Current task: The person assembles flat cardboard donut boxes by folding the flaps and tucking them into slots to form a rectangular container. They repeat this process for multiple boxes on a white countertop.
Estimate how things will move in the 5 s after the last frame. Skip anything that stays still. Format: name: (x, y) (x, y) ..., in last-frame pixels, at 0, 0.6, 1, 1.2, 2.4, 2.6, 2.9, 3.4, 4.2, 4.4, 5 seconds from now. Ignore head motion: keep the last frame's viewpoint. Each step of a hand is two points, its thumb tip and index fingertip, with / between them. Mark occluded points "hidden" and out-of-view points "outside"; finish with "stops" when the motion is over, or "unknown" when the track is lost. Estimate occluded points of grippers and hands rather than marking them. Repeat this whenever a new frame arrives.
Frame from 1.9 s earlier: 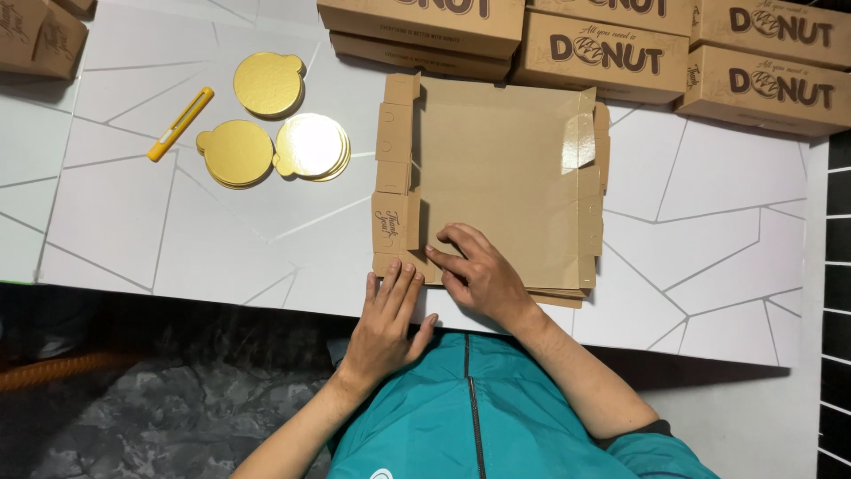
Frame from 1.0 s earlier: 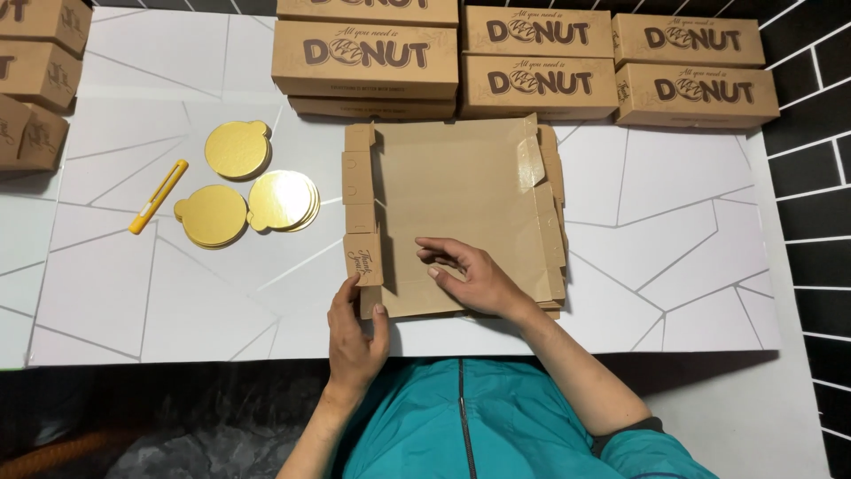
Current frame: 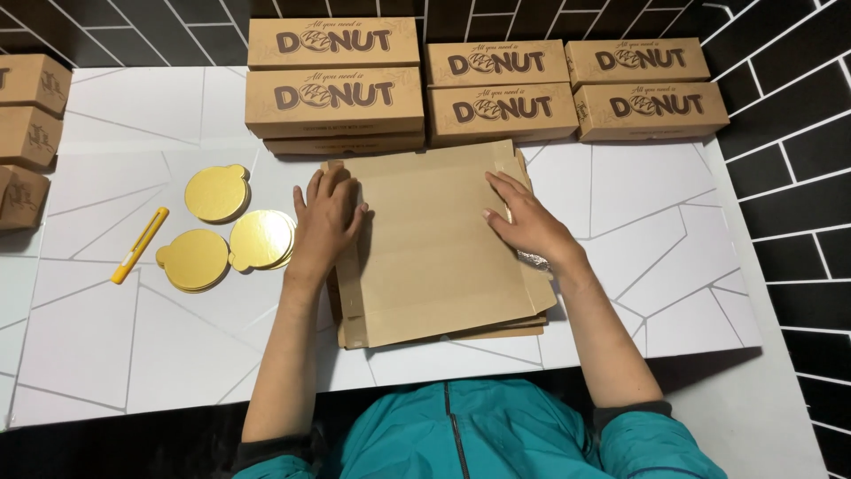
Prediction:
left hand: (364, 206)/(354, 182) (420, 206)/(426, 175) (471, 194)/(469, 163) (470, 187)/(472, 163) (484, 156)/(486, 147) (492, 165)/(492, 155) (496, 168)/(495, 170) (496, 163)/(494, 170) (499, 184)/(497, 178) (499, 184)/(497, 178) (502, 172)/(500, 174)
right hand: (488, 217)/(488, 176) (505, 174)/(514, 156) (497, 174)/(496, 154) (496, 173)/(493, 152) (509, 169)/(507, 164) (507, 167)/(504, 164) (505, 165)/(503, 167) (510, 177)/(505, 172) (514, 171)/(504, 175) stops

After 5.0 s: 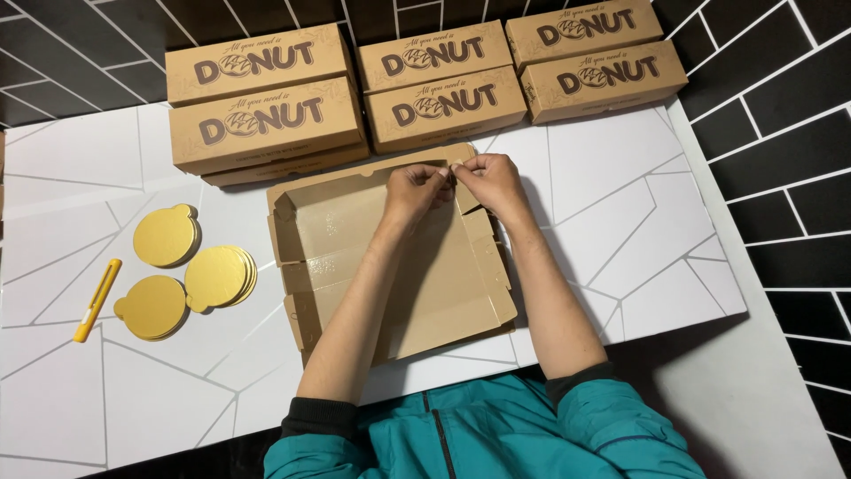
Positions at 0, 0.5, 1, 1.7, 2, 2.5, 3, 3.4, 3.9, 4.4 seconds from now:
left hand: (447, 173)/(448, 174) (444, 168)/(445, 171) (446, 176)/(445, 174) (442, 180)/(443, 173) (439, 192)/(440, 184) (445, 239)/(445, 203) (446, 243)/(444, 218) (464, 255)/(441, 217) (452, 256)/(441, 214) (423, 255)/(417, 217)
right hand: (456, 168)/(457, 173) (450, 173)/(454, 175) (451, 167)/(451, 171) (446, 180)/(443, 172) (444, 180)/(446, 179) (463, 186)/(459, 184) (461, 214)/(455, 209) (460, 219)/(455, 215) (465, 214)/(457, 214) (460, 222)/(462, 199)

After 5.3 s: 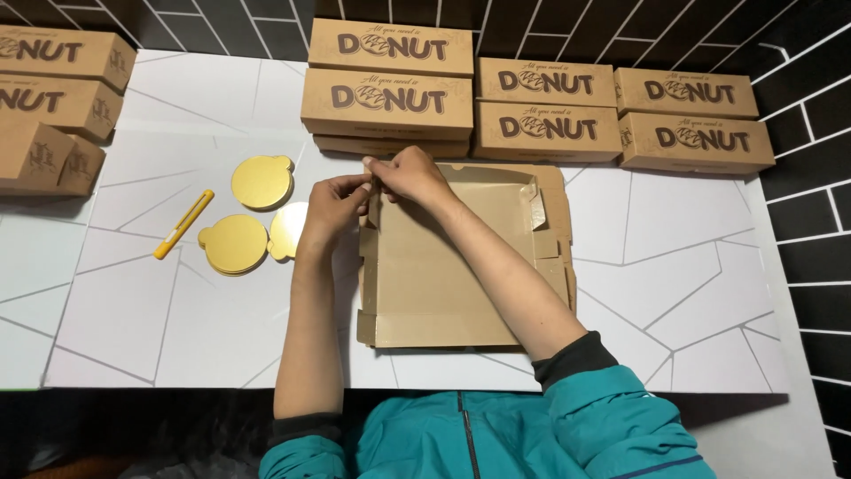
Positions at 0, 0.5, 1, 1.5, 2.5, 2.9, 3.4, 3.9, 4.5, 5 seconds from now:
left hand: (372, 190)/(373, 182) (374, 184)/(375, 189) (361, 183)/(370, 200) (367, 183)/(373, 196) (377, 188)/(371, 193) (375, 182)/(379, 193) (378, 182)/(375, 189) (372, 179)/(370, 182) (514, 310)/(509, 279) (525, 262)/(514, 267)
right hand: (368, 162)/(380, 189) (375, 186)/(379, 186) (383, 190)/(380, 184) (386, 186)/(381, 182) (385, 192)/(382, 183) (382, 193)/(380, 181) (382, 192)/(374, 187) (405, 215)/(399, 200) (556, 250)/(556, 228) (556, 246)/(549, 242)

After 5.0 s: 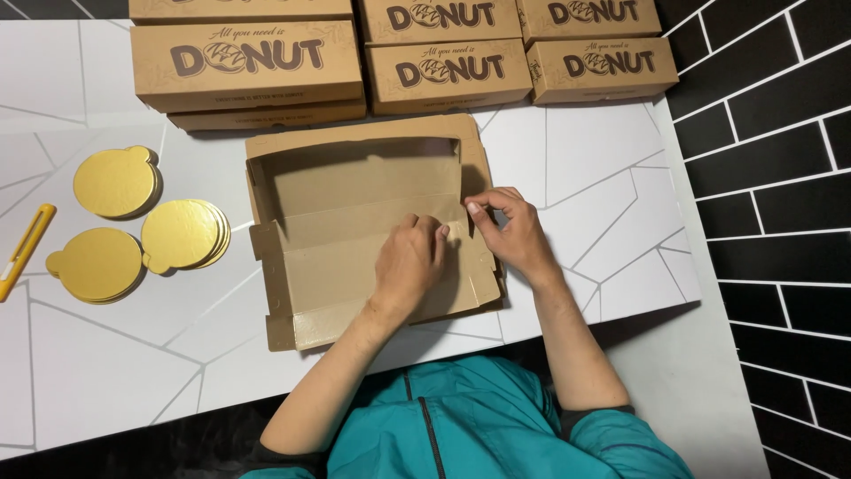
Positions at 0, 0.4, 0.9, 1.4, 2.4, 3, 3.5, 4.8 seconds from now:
brown cardboard donut box blank: (368, 243) (369, 247) (365, 233) (364, 250) (370, 258) (368, 233) (369, 224) (366, 223)
left hand: (441, 227)/(434, 233) (463, 228)/(450, 229) (444, 207)/(436, 182) (458, 223)/(445, 242) (453, 266)/(431, 261) (455, 202)/(465, 219) (479, 176)/(449, 198) (490, 300)/(467, 259)
right hand: (470, 205)/(463, 202) (476, 224)/(455, 209) (472, 227)/(473, 203) (468, 226)/(468, 219) (473, 223)/(468, 224) (473, 223)/(471, 220) (471, 224)/(474, 217) (476, 230)/(469, 217)

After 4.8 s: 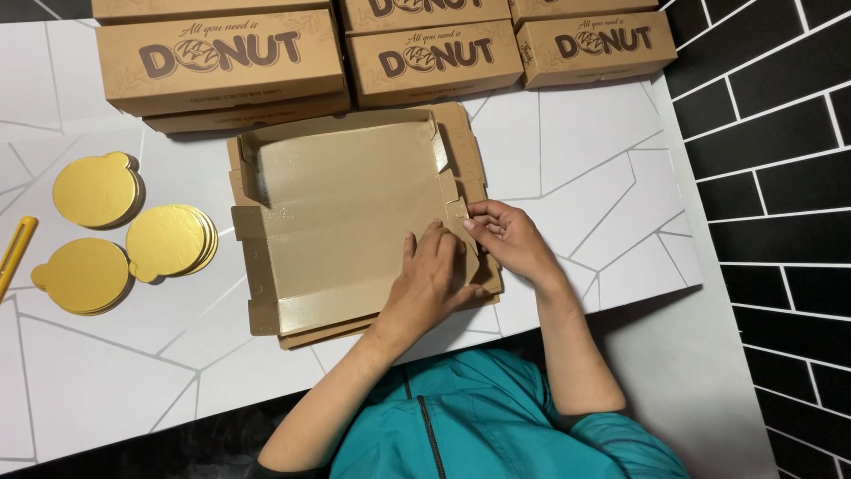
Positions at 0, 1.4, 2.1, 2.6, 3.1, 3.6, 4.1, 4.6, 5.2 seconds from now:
brown cardboard donut box blank: (355, 222) (354, 219) (353, 219) (351, 238) (351, 237) (349, 246) stops
left hand: (484, 296)/(459, 254) (456, 218)/(441, 192) (429, 178)/(435, 195) (454, 216)/(447, 215) (448, 214)/(451, 214) (451, 221)/(443, 216) (451, 224)/(436, 219) (452, 215)/(439, 215) (451, 228)/(436, 215)
right hand: (468, 225)/(461, 210) (468, 204)/(462, 184) (471, 215)/(471, 205) (467, 215)/(463, 219) (465, 213)/(465, 220) (467, 212)/(461, 216) (460, 219)/(461, 218) (457, 211)/(453, 213) (452, 218)/(458, 215)

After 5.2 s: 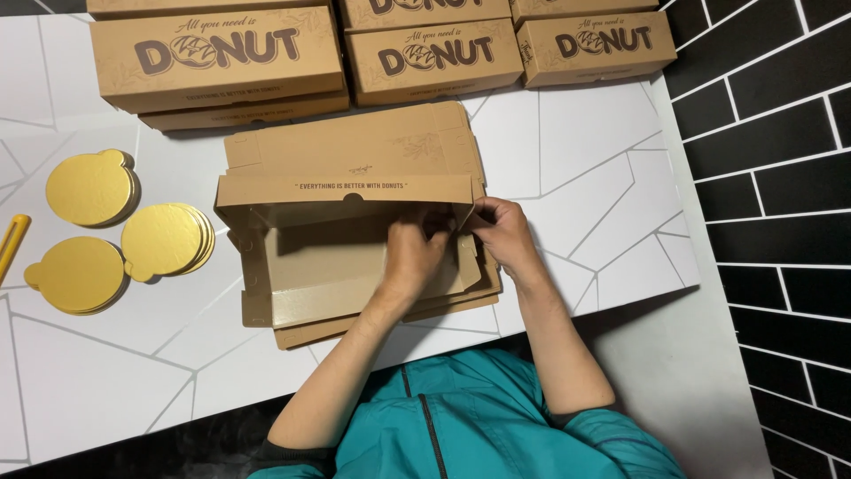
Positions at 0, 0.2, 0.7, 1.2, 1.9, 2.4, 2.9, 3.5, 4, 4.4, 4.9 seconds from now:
left hand: (450, 228)/(436, 215) (455, 225)/(441, 212) (451, 233)/(434, 210) (452, 227)/(439, 214) (455, 231)/(442, 224) (464, 261)/(453, 232) (472, 275)/(454, 229) (469, 265)/(448, 253) (460, 249)/(450, 243) stops
right hand: (451, 218)/(458, 215) (455, 216)/(458, 216) (455, 220)/(456, 223) (461, 220)/(460, 223) (459, 232)/(456, 224) (462, 231)/(457, 222) (466, 219)/(457, 212) (467, 246)/(463, 233) (467, 240)/(463, 235) (464, 245)/(464, 242) (459, 241)/(459, 240)

